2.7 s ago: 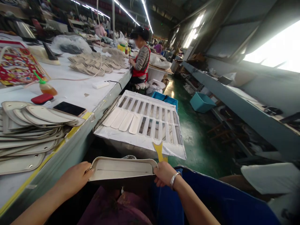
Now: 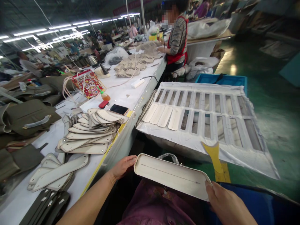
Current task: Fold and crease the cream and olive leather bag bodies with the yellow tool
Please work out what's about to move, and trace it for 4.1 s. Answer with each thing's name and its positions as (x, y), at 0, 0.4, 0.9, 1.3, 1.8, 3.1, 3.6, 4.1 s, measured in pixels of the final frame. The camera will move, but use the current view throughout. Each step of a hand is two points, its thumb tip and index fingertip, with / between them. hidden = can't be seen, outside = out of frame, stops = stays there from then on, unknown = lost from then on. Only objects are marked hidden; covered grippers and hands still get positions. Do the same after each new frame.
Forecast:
cream and olive leather bag body: (172, 177) (171, 174) (165, 174) (164, 176) (162, 175) (170, 177) (166, 178) (166, 179)
left hand: (138, 157)/(140, 165) (141, 160)/(135, 163) (175, 190)/(179, 177) (193, 204)/(198, 190) (194, 201)/(198, 189) (159, 185)/(162, 172) (140, 165)/(135, 164) (142, 165)/(138, 164)
right hand: (207, 185)/(206, 194) (204, 183)/(205, 193) (208, 182)/(208, 195) (210, 181)/(209, 198) (208, 188)/(211, 199) (196, 183)/(208, 192) (196, 187)/(198, 185) (198, 190)/(198, 189)

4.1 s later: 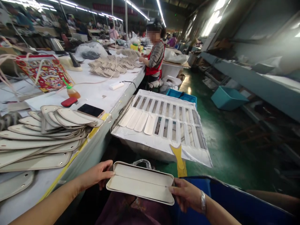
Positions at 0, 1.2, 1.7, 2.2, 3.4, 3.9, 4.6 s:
cream and olive leather bag body: (141, 183) (147, 189) (146, 190) (144, 187) (144, 186) (144, 183) (142, 185)
left hand: (116, 172)/(112, 172) (153, 180)/(160, 180) (158, 185)/(163, 178) (157, 184)/(163, 175) (135, 177)/(147, 171) (127, 171)/(135, 167) (114, 172)/(128, 165)
right hand: (167, 187)/(167, 186) (173, 181)/(167, 183) (171, 181)/(174, 190) (168, 180)/(165, 180) (156, 176)/(150, 173) (146, 172)/(141, 174) (126, 167)/(126, 171)

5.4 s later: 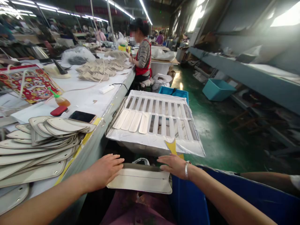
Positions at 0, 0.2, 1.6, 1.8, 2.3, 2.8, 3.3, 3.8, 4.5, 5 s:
cream and olive leather bag body: (140, 178) (140, 181) (138, 182) (138, 182) (136, 183) (137, 185) (137, 184) (137, 181) stops
left hand: (118, 173)/(125, 168) (138, 194)/(146, 185) (152, 191)/(151, 192) (150, 189)/(150, 187) (150, 192)/(149, 190) (137, 193)/(139, 186) (133, 190)/(133, 192) (116, 190)/(118, 190) (131, 194)/(131, 193) (131, 187)/(131, 189)
right hand: (161, 167)/(156, 163) (170, 191)/(167, 178) (166, 196)/(165, 199) (167, 194)/(167, 197) (167, 201)/(160, 193) (161, 206)/(155, 189) (145, 206)/(142, 190) (138, 204)/(135, 187) (141, 198)/(140, 184) (146, 199)/(140, 187)

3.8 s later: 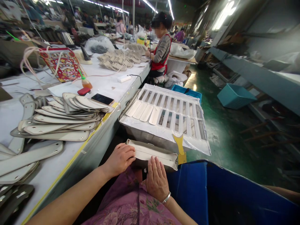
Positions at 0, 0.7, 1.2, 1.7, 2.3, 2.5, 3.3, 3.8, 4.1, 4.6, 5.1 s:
left hand: (134, 158)/(135, 159) (146, 164)/(146, 163) (146, 158)/(146, 161) (145, 158)/(147, 157) (133, 153)/(132, 156) (130, 153)/(130, 154) (130, 161)/(135, 140) (130, 160)/(137, 141) (127, 160)/(135, 147) (128, 158)/(131, 155) (129, 157)/(130, 161)
right hand: (149, 174)/(149, 161) (153, 169)/(153, 158) (157, 171)/(154, 161) (147, 170)/(147, 159) (140, 169)/(140, 157) (138, 168)/(136, 156) (148, 166)/(151, 149) (137, 161)/(142, 142) (138, 163)/(141, 143) (135, 160)/(132, 151) (134, 164)/(131, 154)

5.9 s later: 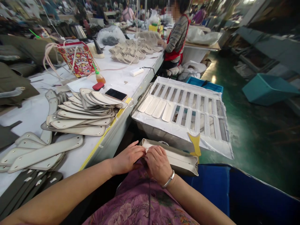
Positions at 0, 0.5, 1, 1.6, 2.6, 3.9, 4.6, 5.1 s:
left hand: (142, 164)/(146, 157) (145, 159)/(144, 158) (147, 161)/(147, 159) (146, 160)/(146, 149) (156, 166)/(155, 161) (158, 161)/(154, 162) (159, 161)/(156, 162) (160, 158)/(157, 160)
right hand: (147, 157)/(144, 156) (153, 153)/(155, 153) (155, 157)/(158, 160) (153, 155)/(157, 157) (159, 154)/(162, 162) (166, 167)/(166, 163) (169, 166)/(170, 165) (178, 179)/(174, 167)

